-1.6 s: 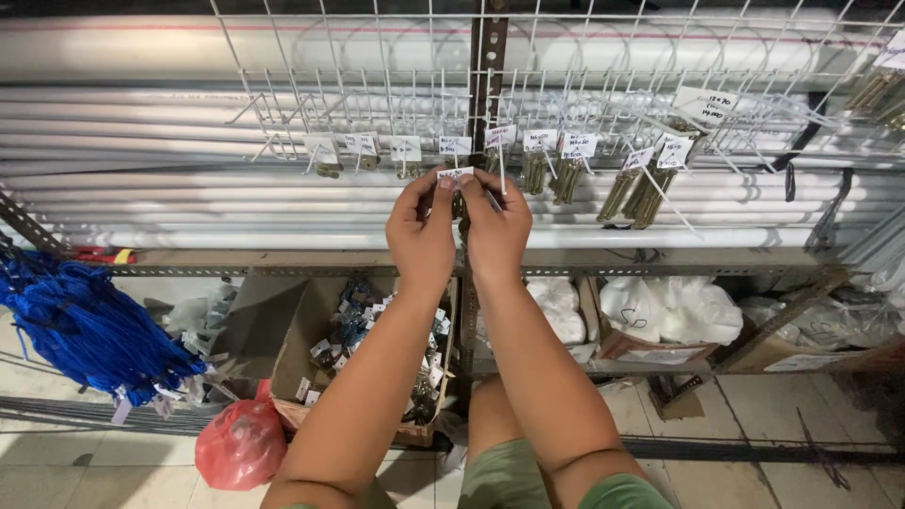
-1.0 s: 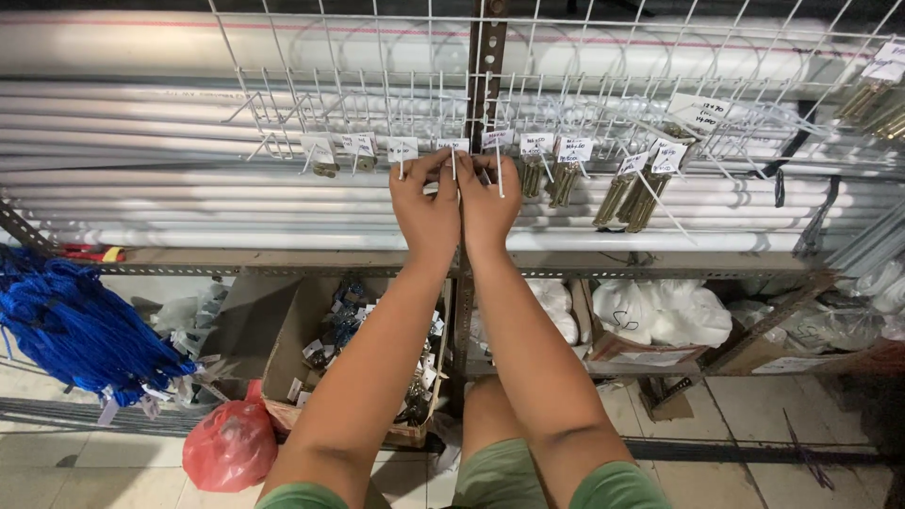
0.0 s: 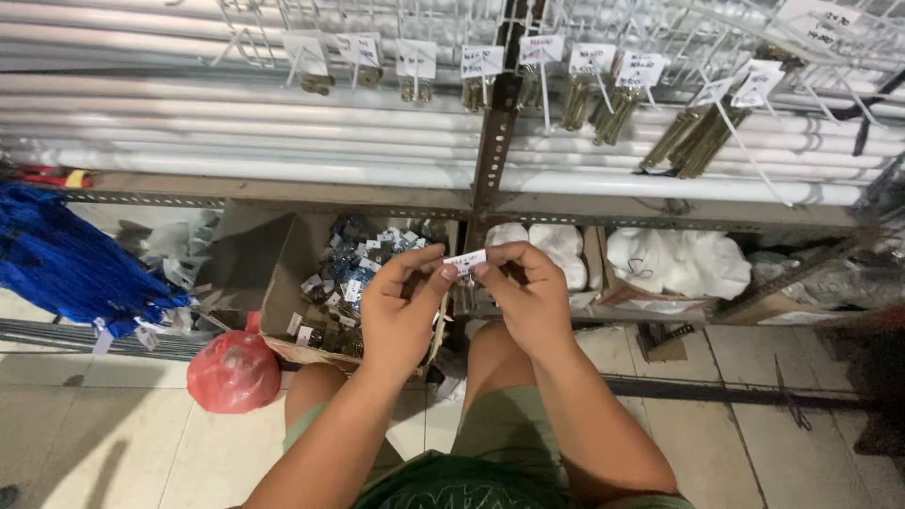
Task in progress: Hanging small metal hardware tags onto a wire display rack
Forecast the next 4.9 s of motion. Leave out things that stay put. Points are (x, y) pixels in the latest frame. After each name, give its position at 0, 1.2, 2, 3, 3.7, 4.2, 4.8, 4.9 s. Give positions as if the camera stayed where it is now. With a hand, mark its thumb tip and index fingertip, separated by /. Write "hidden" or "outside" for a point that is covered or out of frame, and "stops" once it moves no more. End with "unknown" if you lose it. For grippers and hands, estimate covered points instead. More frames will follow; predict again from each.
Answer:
brass bolt packet with red-lettered label: (464, 279) (492, 272) (525, 259) (578, 129) (611, 89) hidden hidden hidden
left hand: (452, 278)/(444, 259) (485, 269)/(482, 258) (526, 251)/(518, 242) (581, 119)/(567, 122) (474, 259)/(470, 240) (367, 320)/(360, 316) (348, 310)/(342, 306) (348, 309)/(344, 305)
right hand: (481, 270)/(486, 264) (514, 274)/(522, 268) (544, 265)/(568, 245) (604, 145)/(617, 113) (495, 249)/(487, 224) (437, 320)/(437, 312) (456, 337)/(457, 327) (444, 329)/(448, 321)

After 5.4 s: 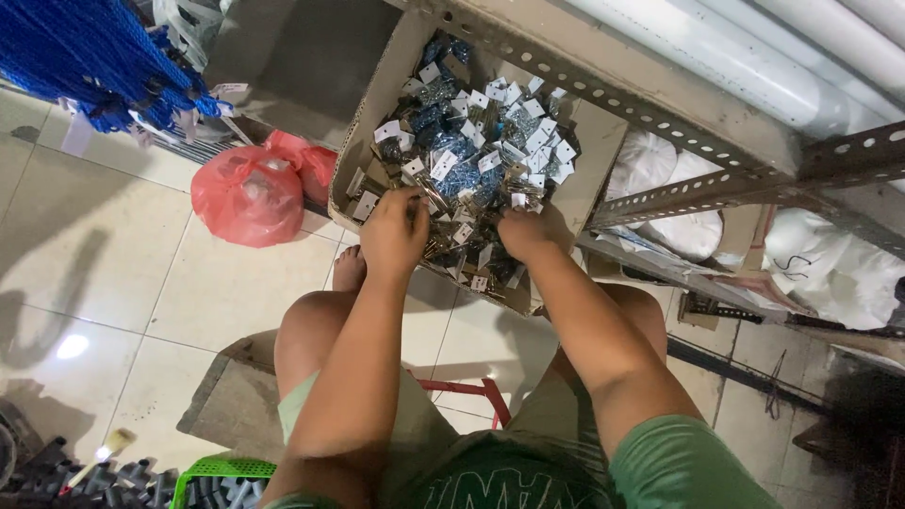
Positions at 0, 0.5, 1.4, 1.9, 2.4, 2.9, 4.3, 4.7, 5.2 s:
clear screw packet with white label: hidden (479, 219) (463, 209) (442, 187) hidden hidden hidden hidden hidden
small bolt packet with white label: hidden hidden hidden hidden hidden (493, 194) (503, 274) (580, 344) outside
left hand: (426, 204)/(419, 194) (464, 231)/(456, 202) (463, 215)/(455, 209) (440, 196)/(429, 194) (416, 228)/(416, 238) (442, 218)/(423, 210) (489, 271)/(494, 264) (568, 348)/(567, 334) outside
right hand: (501, 228)/(502, 222) (501, 209)/(503, 188) (477, 238)/(477, 233) (502, 230)/(500, 222) (490, 219)/(487, 214) (497, 195)/(505, 179) (502, 263)/(508, 259) (580, 338)/(594, 336) outside

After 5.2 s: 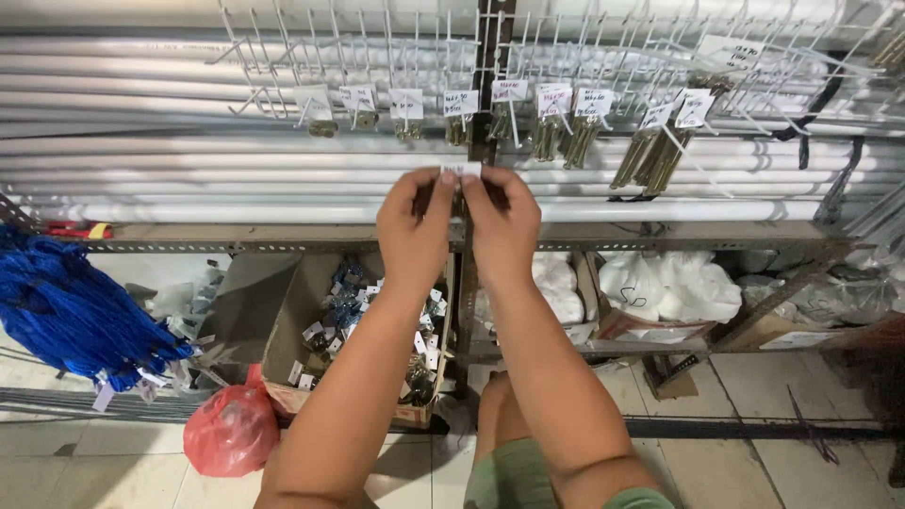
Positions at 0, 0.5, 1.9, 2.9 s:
small bolt packet with white label: (460, 185) (468, 147) hidden hidden
left hand: (443, 174)/(448, 178) (450, 138)/(461, 144) (348, 368)/(348, 362) (299, 378)/(289, 376)
right hand: (470, 177)/(472, 175) (479, 139)/(482, 141) (437, 369)/(430, 356) (389, 376)/(393, 359)

